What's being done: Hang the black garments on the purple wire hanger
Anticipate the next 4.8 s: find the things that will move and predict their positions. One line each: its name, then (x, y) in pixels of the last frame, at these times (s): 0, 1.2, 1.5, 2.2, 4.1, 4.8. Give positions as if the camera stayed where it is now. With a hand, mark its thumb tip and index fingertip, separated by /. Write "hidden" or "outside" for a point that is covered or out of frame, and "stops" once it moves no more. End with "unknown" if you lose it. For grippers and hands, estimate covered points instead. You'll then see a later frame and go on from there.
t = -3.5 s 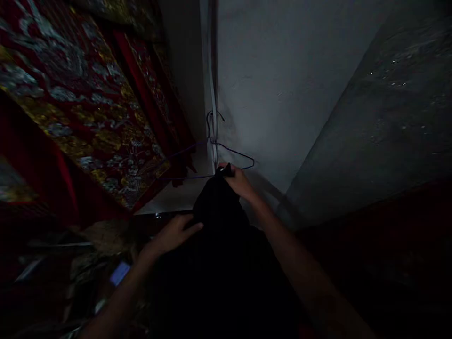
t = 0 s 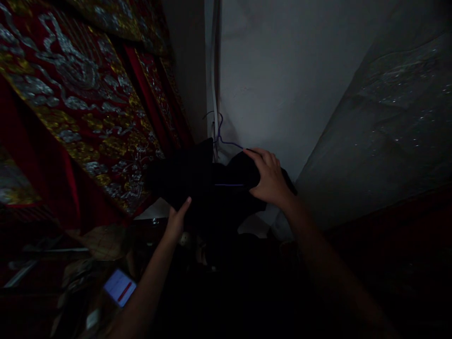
black garment: (215, 207) (212, 227) (220, 228) (215, 228) (216, 227) (229, 261)
left hand: (186, 196)/(186, 189) (197, 232)/(182, 223) (220, 241)/(223, 237) (220, 238)/(222, 242) unknown
right hand: (251, 184)/(244, 152) (223, 227)/(227, 241) (221, 229)/(229, 241) (223, 225)/(228, 236) (221, 221)/(221, 229) (232, 199)/(221, 190)

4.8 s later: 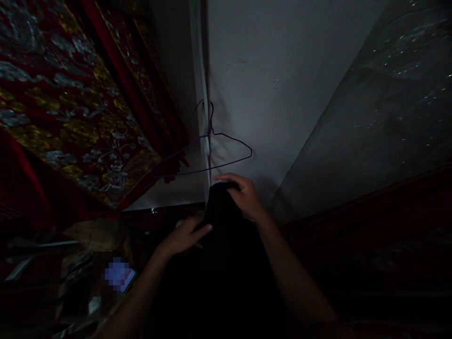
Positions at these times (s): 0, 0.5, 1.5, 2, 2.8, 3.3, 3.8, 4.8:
black garment: (222, 250) (209, 239) (215, 232) (231, 212) (237, 200) (203, 244) (200, 208) (208, 210)
purple wire hanger: (210, 151) (210, 151) (221, 150) (215, 144) (228, 121) (175, 194) (189, 151) (205, 142)
right hand: (225, 188)/(213, 179) (235, 169)/(237, 175) (245, 175)/(241, 165) unknown

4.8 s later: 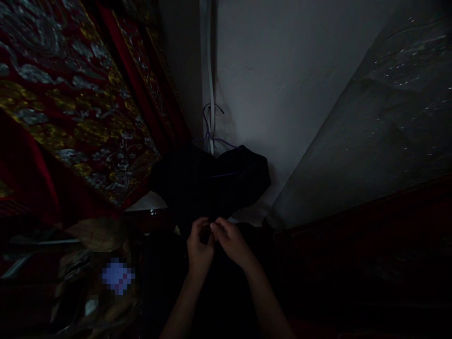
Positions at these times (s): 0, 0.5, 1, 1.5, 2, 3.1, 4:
black garment: (210, 212) (211, 213) (208, 213) (214, 217) (208, 212) (212, 238) (208, 231)
left hand: (213, 230)/(207, 219) (212, 232)/(214, 230) (219, 227)/(217, 229) (214, 166)/(216, 168) (155, 198)/(154, 204) (194, 226)/(192, 229) (164, 192)/(161, 201)
right hand: (211, 226)/(213, 233) (213, 223)/(215, 235) (213, 154)/(213, 164) (215, 166)/(215, 177) (214, 209)/(213, 221) (225, 171)/(219, 171) (232, 173)/(240, 181)

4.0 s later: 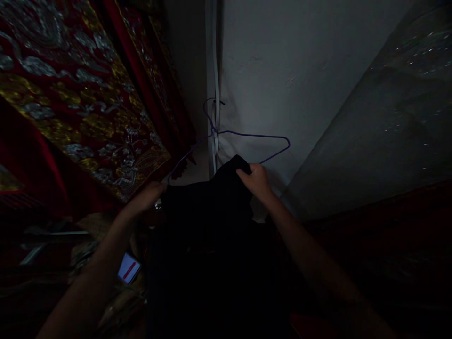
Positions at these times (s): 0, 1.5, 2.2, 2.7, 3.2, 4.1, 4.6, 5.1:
black garment: (212, 226) (228, 203) (233, 193) (203, 236) (220, 202) (212, 207) stops
purple wire hanger: (222, 149) (212, 137) (196, 131) (190, 179) (244, 137) (223, 142) stops
left hand: (168, 188)/(166, 196) (180, 153)/(181, 152) (186, 144)/(188, 143) (220, 158)/(223, 164) unknown

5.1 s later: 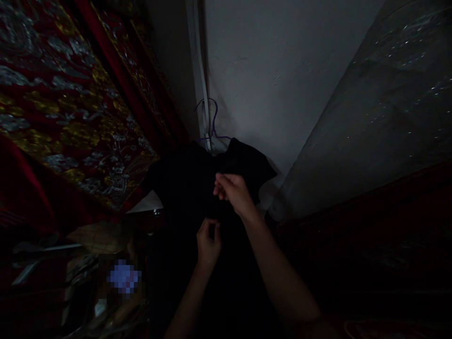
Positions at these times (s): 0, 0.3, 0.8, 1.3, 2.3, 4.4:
black garment: (210, 209) (218, 213) (212, 215) (210, 214) (221, 240) (234, 207)
left hand: (219, 225)/(219, 226) (219, 202)/(218, 197) (192, 151)/(195, 152) unknown
right hand: (213, 173)/(215, 186) (216, 153)/(214, 170) (217, 175)/(218, 186) (225, 207)/(225, 218) (226, 168)/(220, 166) (283, 149)/(270, 154)

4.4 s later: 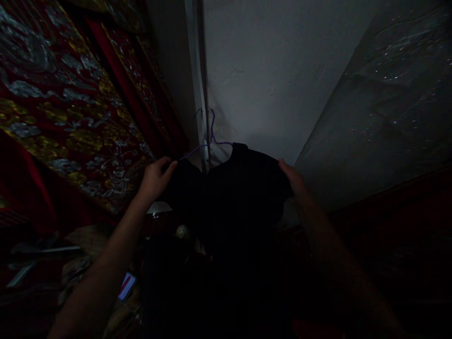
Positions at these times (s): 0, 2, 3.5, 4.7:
black garment: (230, 212) (216, 215) (206, 215) (202, 218)
purple wire hanger: (213, 151) (204, 151) stops
left hand: (177, 163)/(177, 165) (210, 221)/(210, 220) (210, 232)/(206, 224) (160, 212)/(160, 216)
right hand: (276, 157)/(265, 161) (268, 179)/(273, 176) (206, 167)/(207, 177) (207, 218)/(210, 231)

